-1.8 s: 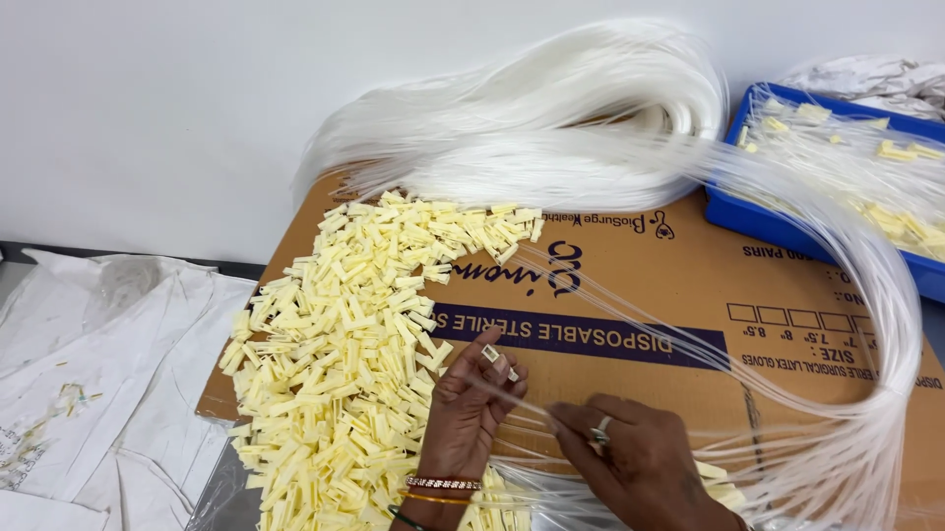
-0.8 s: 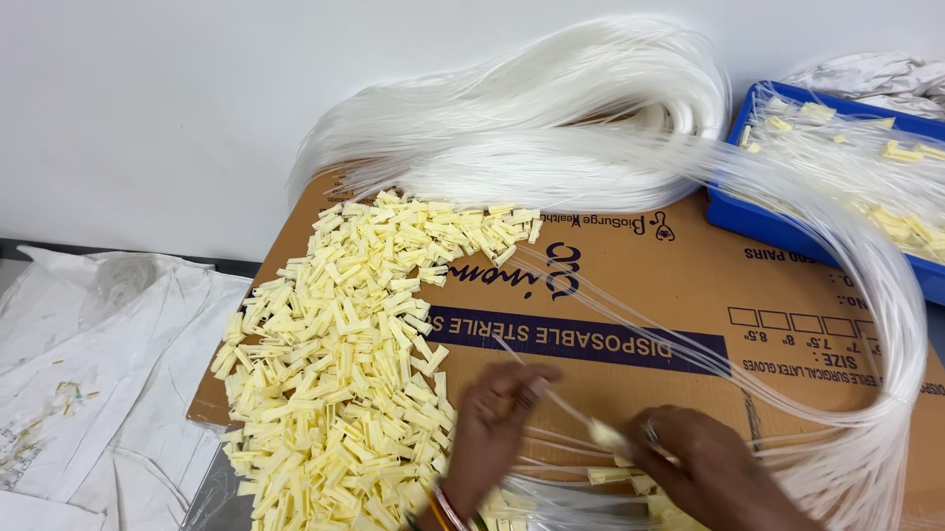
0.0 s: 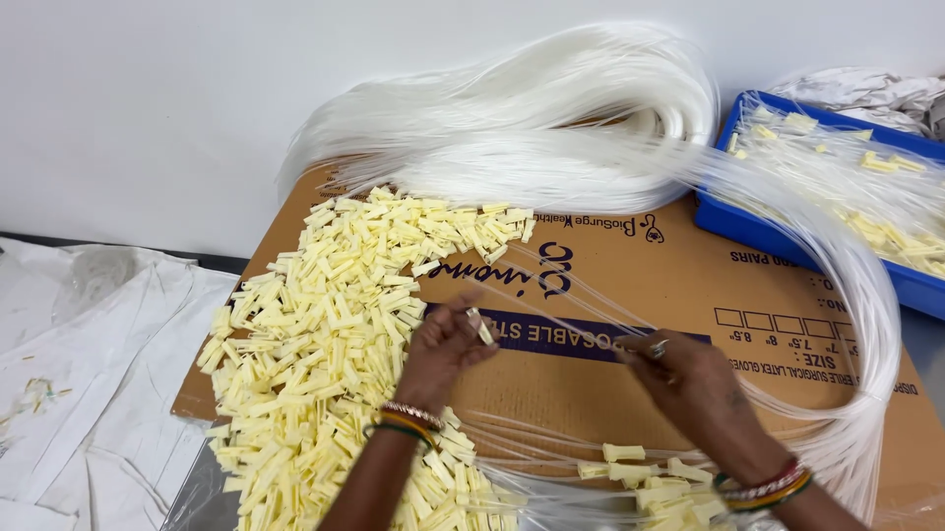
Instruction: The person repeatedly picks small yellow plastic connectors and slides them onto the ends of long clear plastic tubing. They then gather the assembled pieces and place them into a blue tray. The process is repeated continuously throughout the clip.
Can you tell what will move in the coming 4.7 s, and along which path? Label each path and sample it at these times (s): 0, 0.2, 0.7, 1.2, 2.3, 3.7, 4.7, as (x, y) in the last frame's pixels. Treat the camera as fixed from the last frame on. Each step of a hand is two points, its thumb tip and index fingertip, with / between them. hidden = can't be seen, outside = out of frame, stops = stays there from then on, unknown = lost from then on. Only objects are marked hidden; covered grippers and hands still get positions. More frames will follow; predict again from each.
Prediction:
yellow plastic connector: (480, 327) (491, 343) (485, 354) (554, 398) (624, 445) hidden hidden
yellow plastic connector: hidden hidden hidden hidden (535, 341) (499, 350) (594, 427)
single clear plastic tube: (614, 347) (554, 385) (573, 425) (566, 412) hidden hidden hidden
single clear plastic tube: hidden hidden hidden hidden (604, 342) (593, 419) (569, 411)
left hand: (480, 324)/(476, 297) (495, 352)/(490, 319) (485, 350)/(479, 325) (557, 405)/(551, 375) (522, 345)/(524, 342) (496, 352)/(493, 321) (537, 383)/(548, 369)
right hand: (630, 361)/(628, 342) (564, 404)/(551, 371) (585, 444)/(578, 417) (574, 419)/(570, 379) (622, 359)/(618, 348) (600, 431)/(601, 418) (613, 438)/(608, 405)

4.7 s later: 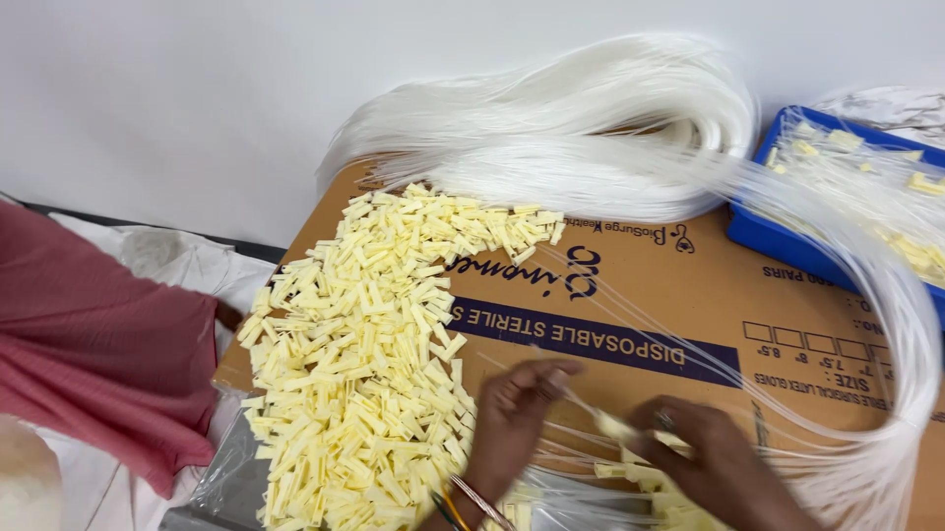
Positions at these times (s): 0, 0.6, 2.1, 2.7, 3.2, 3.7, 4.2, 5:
yellow plastic connector: hidden (469, 325) (535, 356) (553, 368) (596, 411) hidden hidden hidden
single clear plastic tube: hidden (692, 350) (579, 393) (581, 392) (605, 424) hidden hidden hidden
single clear plastic tube: hidden hidden hidden hidden hidden hidden (704, 350) (576, 350)
left hand: (560, 379)/(572, 366) (476, 342)/(468, 323) (534, 353)/(531, 330) (557, 368)/(543, 336) (585, 391)/(590, 371) (518, 307)/(511, 281) (497, 273)/(500, 261) (511, 296)/(510, 265)
right hand: (634, 440)/(630, 407) (704, 363)/(705, 360) (584, 409)/(587, 397) (585, 399)/(580, 383) (591, 433)/(608, 473) (718, 427)/(711, 390) (720, 356)/(721, 353) (586, 366)/(575, 340)

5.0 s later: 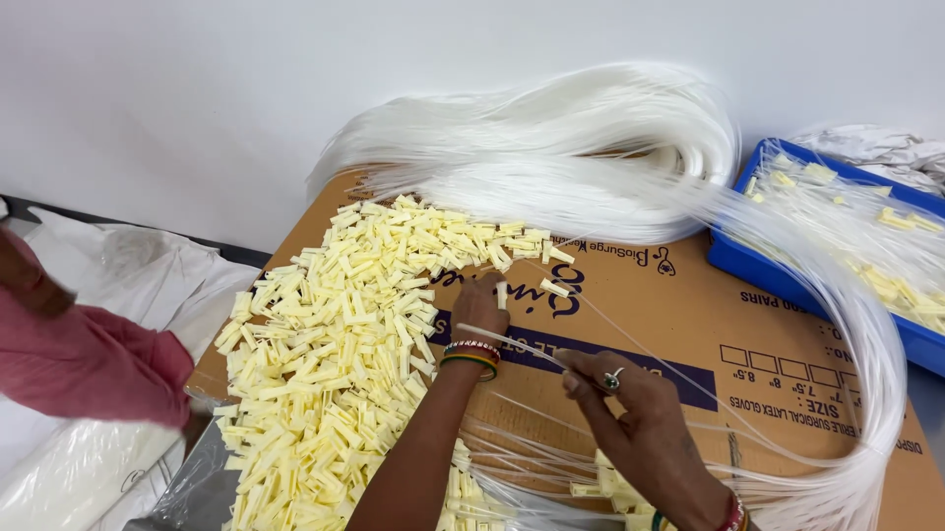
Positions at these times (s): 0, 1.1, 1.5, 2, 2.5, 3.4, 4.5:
yellow plastic connector: (502, 295) (525, 347) (590, 435) hidden hidden hidden hidden
yellow plastic connector: hidden hidden hidden (477, 361) (485, 338) (514, 354) (642, 451)
single clear plastic tube: (561, 364) (584, 401) (596, 440) hidden hidden hidden hidden
single clear plastic tube: (679, 372) (679, 372) (679, 372) (653, 360) (620, 351) (587, 432) (607, 442)
left hand: (498, 311)/(498, 280) (523, 346)/(526, 320) (577, 420)/(587, 394) (464, 353)/(474, 352) (489, 348)/(484, 333) (510, 353)/(514, 327) (512, 373)/(518, 363)
right hand: (571, 380)/(560, 355) (590, 417)/(594, 410) (597, 443)/(599, 404) (678, 375)/(667, 346) (628, 364)/(631, 356) (597, 441)/(598, 428) (663, 459)/(658, 440)

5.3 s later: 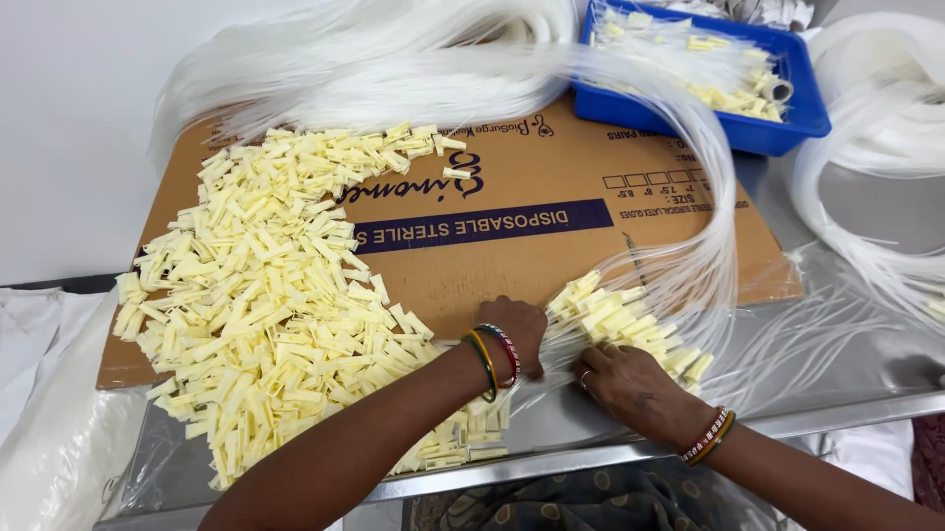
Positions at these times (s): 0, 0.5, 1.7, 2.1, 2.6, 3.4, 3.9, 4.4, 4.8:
bundle of clear tubing with yellow connectors: (664, 295) (667, 277) (675, 277) (677, 274) (687, 244) (646, 200) (640, 204) (647, 219) (646, 224)
left hand: (544, 388)/(526, 334) (543, 352)/(521, 315) (563, 353)/(547, 321) (560, 358)/(547, 330) (572, 301)/(550, 305) (463, 207)/(491, 139) (492, 208)/(538, 153) (462, 204)/(509, 158) (469, 237)/(512, 197)
right hand: (597, 386)/(586, 378) (582, 332)/(580, 327) (613, 364)/(600, 346) (611, 354)/(597, 331) (585, 305)/(580, 277) (592, 222)/(583, 213) (534, 242)/(532, 227) (583, 242)/(568, 217) (528, 256)/(526, 233)

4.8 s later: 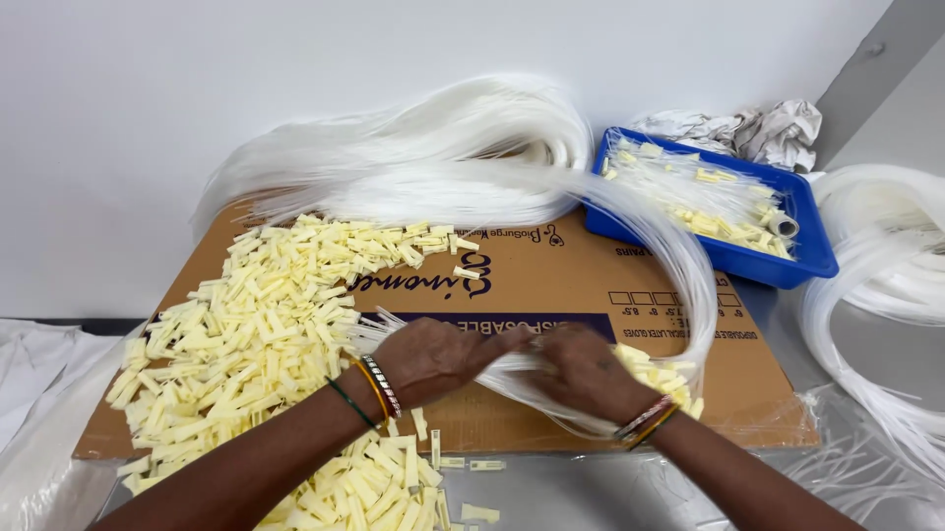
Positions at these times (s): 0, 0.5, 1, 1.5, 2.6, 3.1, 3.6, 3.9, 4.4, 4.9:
bundle of clear tubing with yellow connectors: (661, 378) (665, 356) (653, 322) (654, 336) (672, 343) (669, 336) (653, 346) (643, 341) (647, 340) (644, 350)
short clear plastic tie: hidden hidden hidden hidden hidden hidden hidden hidden (796, 486) (728, 457)
left hand: (477, 352)/(524, 319) (506, 337)/(492, 278) (471, 347)/(479, 280) (464, 337)/(500, 290) unknown
right hand: (536, 375)/(535, 350) (578, 351)/(557, 328) (633, 366)/(603, 359) (555, 368)/(555, 355) (583, 343)/(576, 324) (581, 338)/(571, 321) (569, 339)/(561, 326) (570, 350)/(563, 333) (818, 496)/(812, 488) (745, 471)/(743, 461)

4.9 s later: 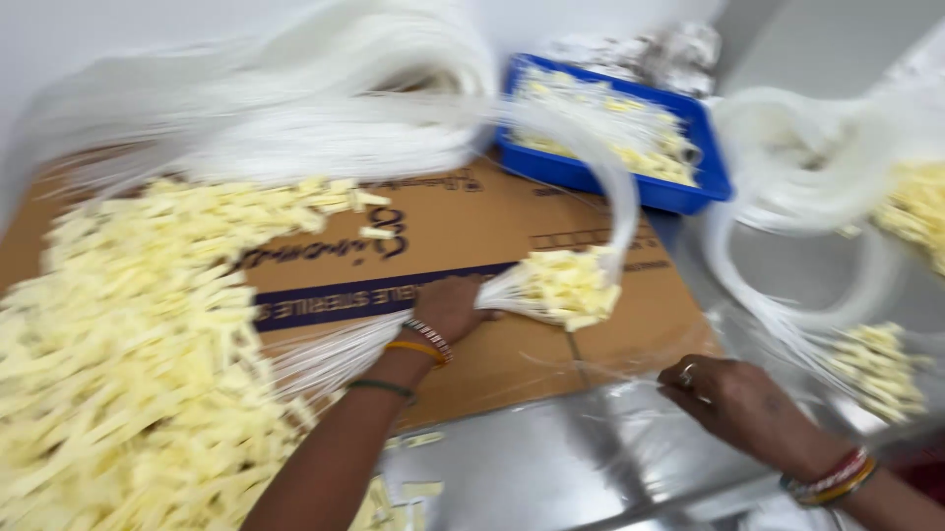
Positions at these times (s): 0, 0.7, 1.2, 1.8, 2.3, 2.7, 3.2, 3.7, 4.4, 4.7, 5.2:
bundle of clear tubing with yellow connectors: (570, 283) (571, 296) (575, 306) (589, 283) (593, 278) (593, 278) (593, 278) (593, 278) (588, 288) (582, 293) (582, 293)
short clear plastic tie: (650, 381) (498, 298) (498, 323) (505, 286) (507, 279) (501, 283) (510, 284) (501, 287) (507, 290) (499, 280) (516, 286)
left hand: (502, 316)/(485, 283) (482, 303)/(495, 279) (510, 348)/(496, 308) (508, 286)/(497, 282) (497, 293)/(493, 287) (499, 295)/(493, 287) (508, 297)/(498, 290) (506, 298)/(495, 302) (487, 276)/(469, 281) (504, 275)/(485, 265) (505, 292)/(486, 254)
right hand: (665, 392)/(663, 383) (501, 260)/(482, 256) (496, 304)/(503, 294) (505, 304)/(502, 310) (504, 286)/(506, 290) (514, 287)/(507, 277) (515, 275)/(525, 292) (510, 275)/(523, 295) (524, 284)/(517, 295) (502, 299)/(498, 309) (513, 292)/(511, 295)

